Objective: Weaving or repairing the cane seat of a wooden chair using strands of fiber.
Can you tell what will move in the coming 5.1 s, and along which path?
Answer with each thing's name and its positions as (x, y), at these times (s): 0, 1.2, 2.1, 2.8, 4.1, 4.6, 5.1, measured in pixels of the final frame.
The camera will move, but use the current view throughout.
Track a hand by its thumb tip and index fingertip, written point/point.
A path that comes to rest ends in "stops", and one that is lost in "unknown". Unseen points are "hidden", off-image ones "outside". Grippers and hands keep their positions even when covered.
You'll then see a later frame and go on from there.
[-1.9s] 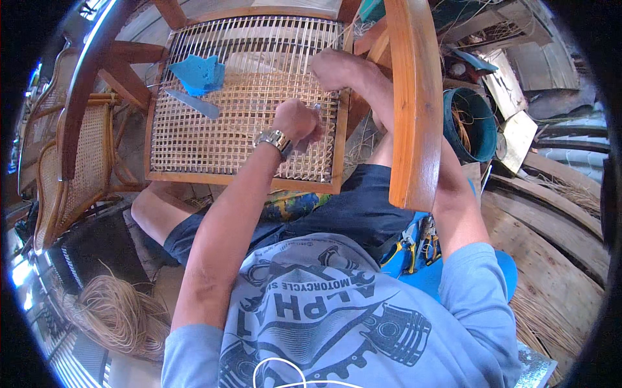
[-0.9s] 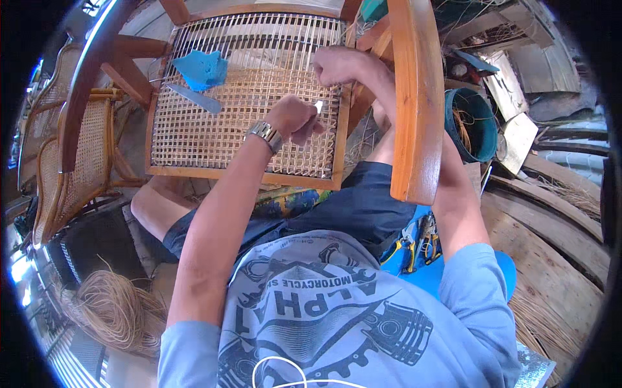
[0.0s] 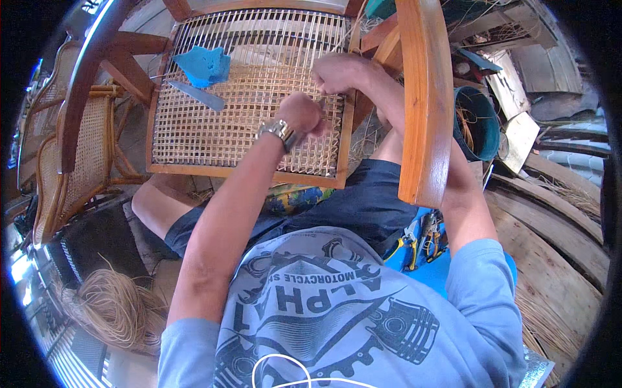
flat pointed metal weaving tool: (313, 118) (289, 109) (298, 118) (315, 103) (257, 159) (220, 174) (197, 181)
thin cane strand: (322, 96) (315, 86) (327, 86) (334, 85) (282, 136) (272, 139) (259, 151)
left hand: (317, 114)/(309, 120) (307, 108)/(285, 116) (301, 122)/(290, 128) (323, 110)/(304, 121) (268, 155)/(258, 169) (231, 174)/(225, 188) (214, 173)/(204, 169)
right hand: (329, 87)/(330, 87) (348, 60)/(340, 56) (339, 72)/(342, 71) (356, 74)/(351, 75) (295, 127)/(301, 124) (328, 124)/(324, 109) (288, 142)/(282, 130)

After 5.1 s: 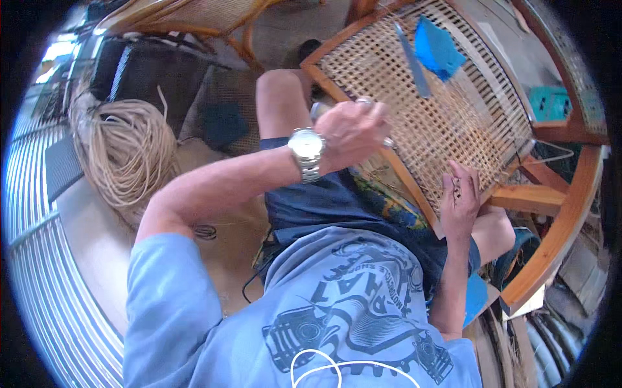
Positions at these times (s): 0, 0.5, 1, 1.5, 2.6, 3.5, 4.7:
flat pointed metal weaving tool: (355, 126) (337, 110) (327, 127) (341, 148) (347, 159) (402, 164) (444, 165)
thin cane strand: (432, 165) (452, 156) hidden hidden (441, 165) (454, 169) (482, 156)
left hand: (376, 136)/(373, 125) (384, 147)/(390, 137) (380, 167)/(379, 154) (372, 188)/(372, 181) (375, 196)/(374, 190) (400, 164)/(401, 159) (443, 169)/(445, 165)
right hand: (448, 177)/(452, 165) (432, 170)/(435, 152) (443, 178)/(446, 167) (436, 196)/(438, 185) (467, 194)/(476, 179) (453, 198)/(464, 183) (497, 159)/(496, 156)

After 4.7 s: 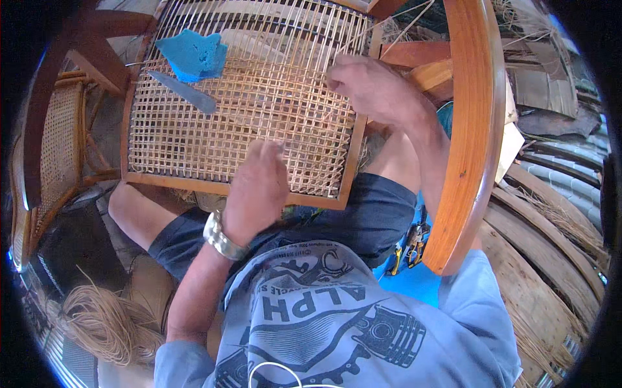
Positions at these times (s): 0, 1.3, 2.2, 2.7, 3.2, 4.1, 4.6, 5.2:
flat pointed metal weaving tool: (282, 151) (302, 141) (320, 124) (308, 127) (295, 131) (300, 140) (297, 149) (292, 162)
thin cane strand: (316, 102) (328, 108) (326, 101) (318, 102) (307, 113) (308, 117) (293, 131) (306, 119)
left hand: (283, 156)/(284, 149) (306, 141)/(307, 148) (328, 128)/(324, 138) (317, 120)/(299, 130) (295, 129)/(286, 142) (307, 127)/(302, 141) (269, 159)/(249, 171) (297, 145)/(296, 154)
right hand: (339, 87)/(336, 85) (344, 100)/(339, 100) (343, 86)/(342, 87) (325, 91)/(321, 87) (308, 111)/(310, 107) (326, 106)/(321, 105) (325, 114)/(320, 109) (312, 112)/(308, 105)

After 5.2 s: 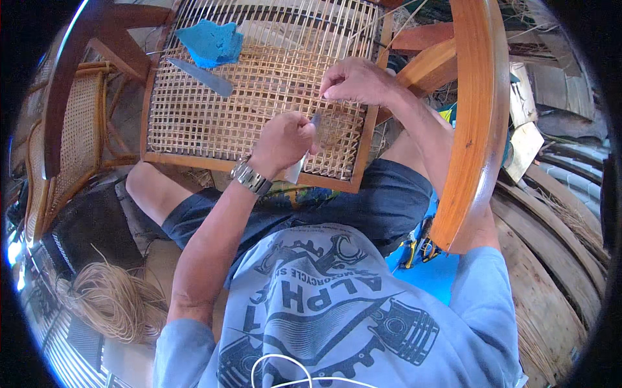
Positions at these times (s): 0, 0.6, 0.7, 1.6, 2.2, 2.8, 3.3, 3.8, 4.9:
flat pointed metal weaving tool: (306, 144) (312, 120) (314, 120) (241, 163) (297, 151) (299, 150) (289, 137) (262, 140) (302, 125)
thin cane strand: (321, 103) (320, 108) (320, 110) (272, 140) (319, 110) (314, 110) (308, 117) (279, 117) (308, 117)
left hand: (311, 127)/(311, 136) (315, 118)/(311, 130) (313, 117)/(308, 127) (244, 161)/(233, 172) (304, 133)/(303, 143) (311, 128)/(308, 148) (291, 135)/(280, 142) (265, 136)/(259, 151) (300, 124)/(291, 131)
right hand: (326, 95)/(322, 90) (330, 99)/(329, 98) (331, 100)/(331, 98) (298, 124)/(284, 111) (328, 99)/(330, 95) (322, 94)/(326, 86) (325, 110)/(324, 104) (294, 112)/(293, 109) (312, 117)/(312, 112)

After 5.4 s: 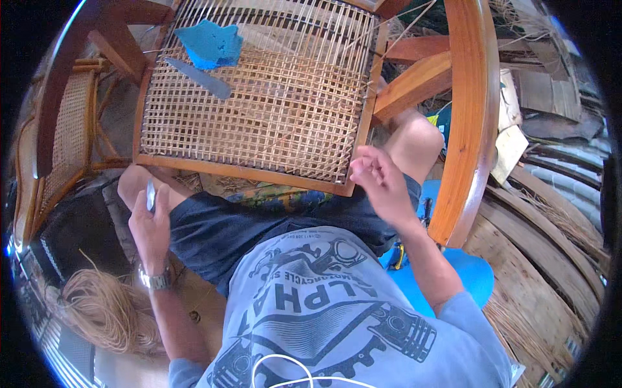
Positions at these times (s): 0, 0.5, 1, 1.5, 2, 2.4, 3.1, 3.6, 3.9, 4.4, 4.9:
flat pointed metal weaving tool: (151, 197) (271, 135) (268, 134) (272, 137) (238, 177) (229, 186) (240, 165) (274, 171) (276, 163) (283, 140) (249, 151)
thin cane strand: (282, 184) (315, 123) (311, 116) (313, 119) (293, 139) (249, 180) (293, 105) (299, 123) (297, 124) (291, 132) (203, 187)
left hand: (166, 187)/(163, 192) (276, 145)/(259, 153) (280, 141)/(260, 155) (285, 145)/(262, 156) (247, 176)/(233, 188) (234, 189)/(219, 198) (244, 161)/(246, 171) (283, 153)/(280, 166) (286, 146)/(282, 161) (283, 140)/(271, 149) (142, 225)/(144, 244)
right hand: (355, 167)/(355, 152) (356, 104)/(353, 106) (352, 80)/(354, 80) (344, 102)/(343, 93) (345, 105)/(343, 100) (261, 163)/(262, 158) (310, 100)/(312, 98) (308, 107)/(311, 104) (307, 105)/(311, 102) (300, 127)/(300, 124) (241, 170)/(239, 165)

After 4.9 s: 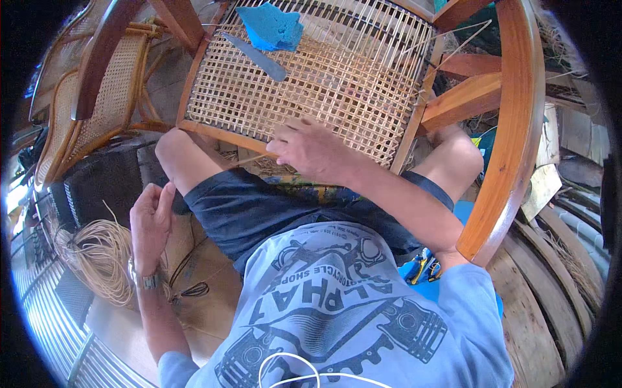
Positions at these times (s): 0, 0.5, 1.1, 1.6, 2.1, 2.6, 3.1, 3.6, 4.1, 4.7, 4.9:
flat pointed metal weaving tool: (294, 136) (255, 142) (305, 162) (316, 142) (300, 146) (280, 151) (299, 162) (311, 137) (228, 168) (282, 172) (289, 167)
thin cane strand: (243, 161) (317, 94) (332, 124) (323, 128) (289, 145) (312, 121) (327, 127) (317, 133) (252, 159) (313, 134) (314, 128)
left hand: (174, 186)/(172, 205) (256, 141)/(256, 149) (314, 144)/(310, 161) (319, 137)/(310, 153) (254, 161)/(240, 171) (280, 152)/(278, 161) (309, 147)/(304, 158) (312, 145)/(297, 148) (227, 173)/(217, 182) (294, 153)/(287, 169) (303, 148)/(294, 165)
right hand: (284, 153)/(283, 147) (319, 98)/(320, 103) (343, 114)/(347, 110) (333, 119)/(336, 115) (335, 121)/(334, 118) (317, 115)/(317, 117) (335, 113)/(339, 110) (328, 133)/(330, 130) (281, 151)/(276, 141) (320, 117)/(326, 116) (324, 115)/(330, 117)

